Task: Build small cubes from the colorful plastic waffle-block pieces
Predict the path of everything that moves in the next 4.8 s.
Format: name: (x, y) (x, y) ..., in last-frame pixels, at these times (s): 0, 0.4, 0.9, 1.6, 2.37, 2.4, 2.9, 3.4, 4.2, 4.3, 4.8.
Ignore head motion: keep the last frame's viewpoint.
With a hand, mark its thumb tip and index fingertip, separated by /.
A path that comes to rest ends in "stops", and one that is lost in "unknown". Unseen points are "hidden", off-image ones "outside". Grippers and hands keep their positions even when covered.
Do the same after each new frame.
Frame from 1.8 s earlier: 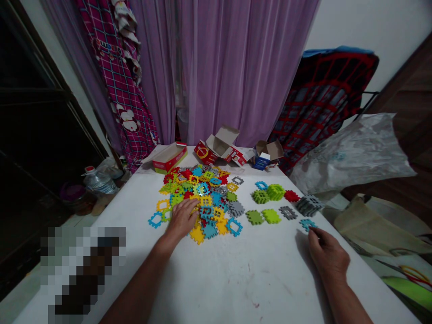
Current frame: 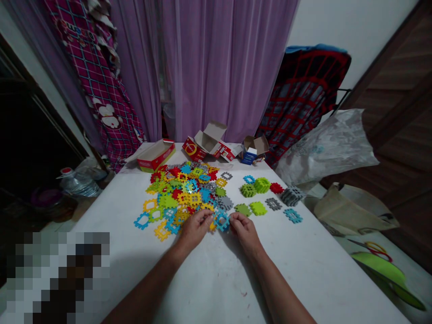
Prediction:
blue waffle piece with window grid: (221, 220) (223, 218) (218, 214) (274, 210) (295, 214) stops
left hand: (213, 217)/(214, 214) (220, 223)/(215, 224) (221, 221)/(213, 223) (230, 234)/(226, 238) (231, 238)/(227, 240) stops
right hand: (227, 217)/(230, 224) (234, 213)/(231, 215) (223, 225)/(224, 220) (276, 218)/(277, 217) (299, 221)/(301, 220) stops

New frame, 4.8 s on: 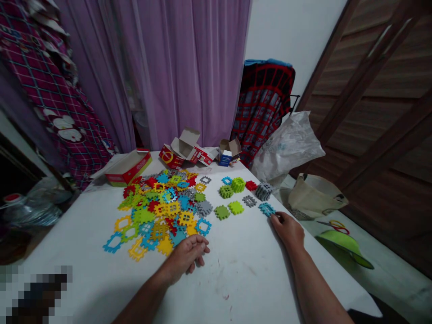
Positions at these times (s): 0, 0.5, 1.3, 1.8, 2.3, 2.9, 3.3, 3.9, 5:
blue open-frame waffle piece: (169, 195) (169, 195) (169, 195) (168, 196) (176, 205) (207, 224) (210, 221) (204, 219) (267, 207)
left hand: (208, 243)/(206, 245) (173, 218)/(174, 220) (165, 198)/(166, 194) (165, 199)/(167, 196) (174, 202)/(170, 204) (205, 220)/(201, 217) (208, 223)/(201, 224) (203, 220)/(198, 225) (213, 231)/(211, 233)
right hand: (273, 215)/(275, 214) (276, 216)/(276, 216) (276, 216)/(276, 216) (276, 216)/(276, 216) (260, 216)/(259, 213) (215, 219)/(213, 219) (217, 217)/(216, 217) (216, 220)/(216, 219) (268, 212)/(273, 212)

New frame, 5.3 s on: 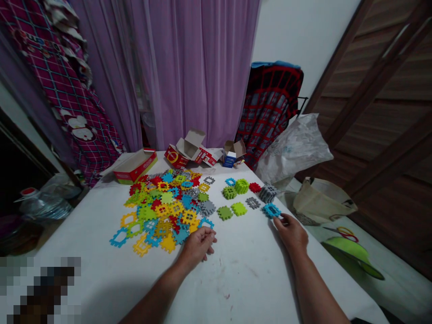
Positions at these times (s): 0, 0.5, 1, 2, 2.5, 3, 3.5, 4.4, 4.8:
blue open-frame waffle piece: (271, 210) (271, 210) (271, 211) (282, 209) stops
right hand: (273, 216)/(278, 216) (274, 217)/(278, 216) (274, 216)/(278, 216) (285, 215)/(289, 215) (284, 215)/(288, 215) (282, 216)/(285, 213) (269, 216)/(278, 212) (265, 216)/(273, 213) (263, 216)/(270, 212)

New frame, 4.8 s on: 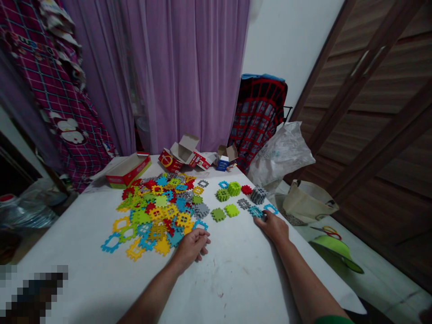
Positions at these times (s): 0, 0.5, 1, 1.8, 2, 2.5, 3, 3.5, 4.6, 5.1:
blue open-frame waffle piece: (200, 226) (200, 226) (200, 226) (200, 226) (200, 226) (194, 216) (195, 214) (189, 219) (185, 218) (183, 216)
left hand: (211, 236)/(208, 237) (211, 236)/(208, 237) (210, 235)/(208, 236) (155, 224)/(157, 225) (160, 226)/(162, 221) (178, 228)/(170, 212) (170, 223)/(172, 212) (178, 223)/(180, 217) (181, 222)/(179, 217) (179, 219)/(177, 215)
right hand: (255, 216)/(261, 213) (255, 217)/(262, 214) (256, 217)/(264, 211) (229, 226)/(228, 226) (214, 229)/(214, 233) (195, 226)/(193, 228) (194, 223)/(192, 221) (194, 216)/(192, 223) (187, 223)/(192, 232) (186, 228)/(191, 220)

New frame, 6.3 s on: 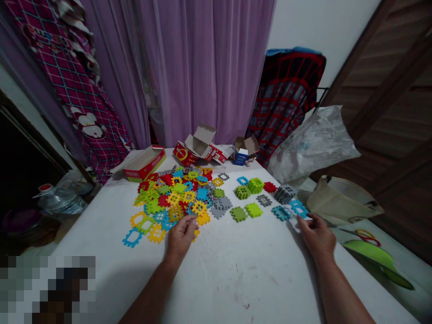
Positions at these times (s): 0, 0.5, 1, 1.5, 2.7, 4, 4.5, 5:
blue waffle piece with window grid: hidden hidden hidden hidden (205, 194) (196, 212) (193, 212) (191, 213)
left hand: (196, 221)/(196, 219) (197, 221)/(197, 220) (198, 221)/(198, 220) (198, 221)/(198, 220) (178, 212)/(181, 216) (183, 214)/(185, 213) (189, 217)/(189, 215) (187, 215)/(184, 217)
right hand: (297, 214)/(302, 215) (303, 217)/(310, 215) (301, 218)/(310, 216) (300, 218)/(307, 218) (210, 192)/(212, 192) (200, 205)/(202, 212) (197, 207)/(199, 214) (195, 214)/(198, 217)

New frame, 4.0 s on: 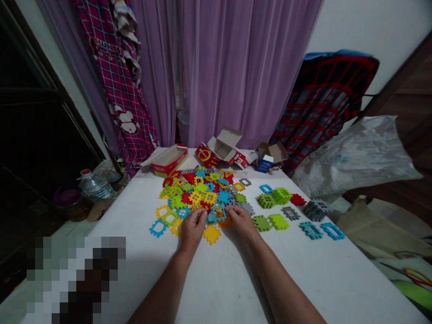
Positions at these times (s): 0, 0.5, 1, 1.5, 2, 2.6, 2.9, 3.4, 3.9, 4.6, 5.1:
blue waffle piece with window grid: (219, 212) (216, 212) (214, 213) (216, 214) (217, 215) (215, 215) (214, 215) (237, 215) (318, 228) (310, 226) (309, 226)
left hand: (206, 213)/(207, 212) (212, 217)/(210, 215) (211, 215)/(207, 216) (209, 213)/(208, 216) (211, 216)/(209, 220) (209, 214)/(206, 219) (208, 213)/(205, 219) (210, 214)/(210, 219) stops
right hand: (224, 207)/(225, 214) (221, 208)/(221, 216) (220, 215)/(220, 218) (224, 213)/(225, 220) (225, 211)/(227, 220) (223, 219)/(223, 216) (217, 227)/(220, 219) (238, 225)/(242, 219) (320, 233)/(326, 238) (314, 237)/(320, 237) (313, 237)/(320, 237)

